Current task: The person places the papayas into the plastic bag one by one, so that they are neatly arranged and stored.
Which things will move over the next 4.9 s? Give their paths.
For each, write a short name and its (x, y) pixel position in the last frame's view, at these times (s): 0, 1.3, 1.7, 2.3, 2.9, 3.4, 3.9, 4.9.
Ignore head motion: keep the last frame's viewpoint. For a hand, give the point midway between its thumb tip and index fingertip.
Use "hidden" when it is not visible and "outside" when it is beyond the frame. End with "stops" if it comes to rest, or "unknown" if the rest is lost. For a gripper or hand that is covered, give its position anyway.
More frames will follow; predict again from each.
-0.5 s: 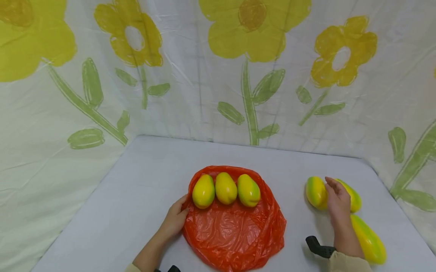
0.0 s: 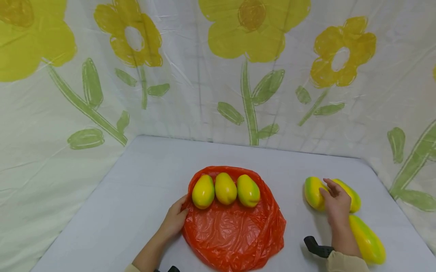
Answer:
yellow-green papaya: (316, 193) hidden hidden (311, 192) (311, 193) (308, 189) (292, 189) (234, 205)

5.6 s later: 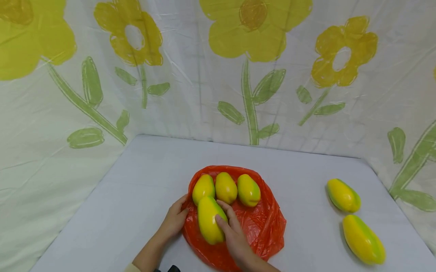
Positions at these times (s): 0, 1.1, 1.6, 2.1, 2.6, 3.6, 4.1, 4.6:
yellow-green papaya: (212, 220) (203, 230) stops
right hand: (214, 206) (204, 216) (202, 216) (201, 216) (202, 216) (226, 213) (279, 212) (334, 207)

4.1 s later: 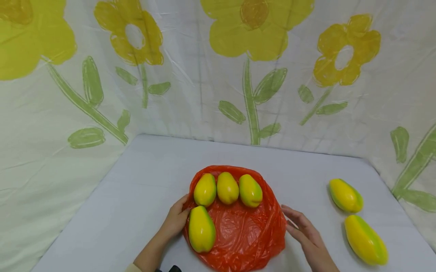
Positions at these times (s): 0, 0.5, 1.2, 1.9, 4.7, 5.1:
yellow-green papaya: (366, 240) (366, 240) (366, 240) (365, 240) (361, 218) (343, 208)
right hand: (280, 212) (336, 208) (383, 218) (368, 221) (369, 203) (348, 192)

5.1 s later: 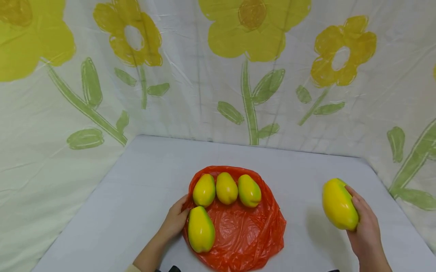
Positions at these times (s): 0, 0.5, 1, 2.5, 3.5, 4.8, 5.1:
yellow-green papaya: (340, 205) (302, 199) (268, 198) (224, 226) (225, 227) stops
right hand: (346, 191) (306, 183) (270, 183) (222, 208) (222, 209) (223, 212) (237, 203)

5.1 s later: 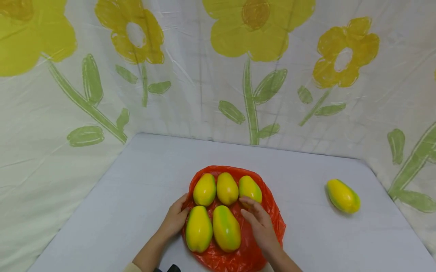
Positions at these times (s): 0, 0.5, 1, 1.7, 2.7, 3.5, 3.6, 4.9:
right hand: (238, 202) (282, 183) (336, 173) (359, 184) (346, 183) (348, 184) (348, 184) (347, 179)

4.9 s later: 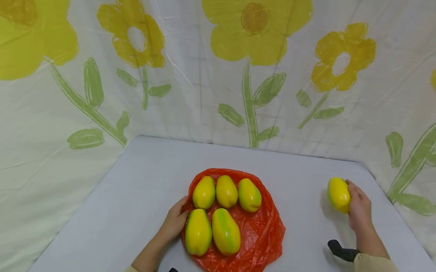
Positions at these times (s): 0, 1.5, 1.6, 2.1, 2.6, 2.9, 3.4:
yellow-green papaya: (340, 195) (275, 211) (269, 215) (255, 229) (253, 232) (251, 234) hidden
right hand: (346, 182) (280, 194) (275, 197) (259, 209) (256, 213) (253, 214) unknown

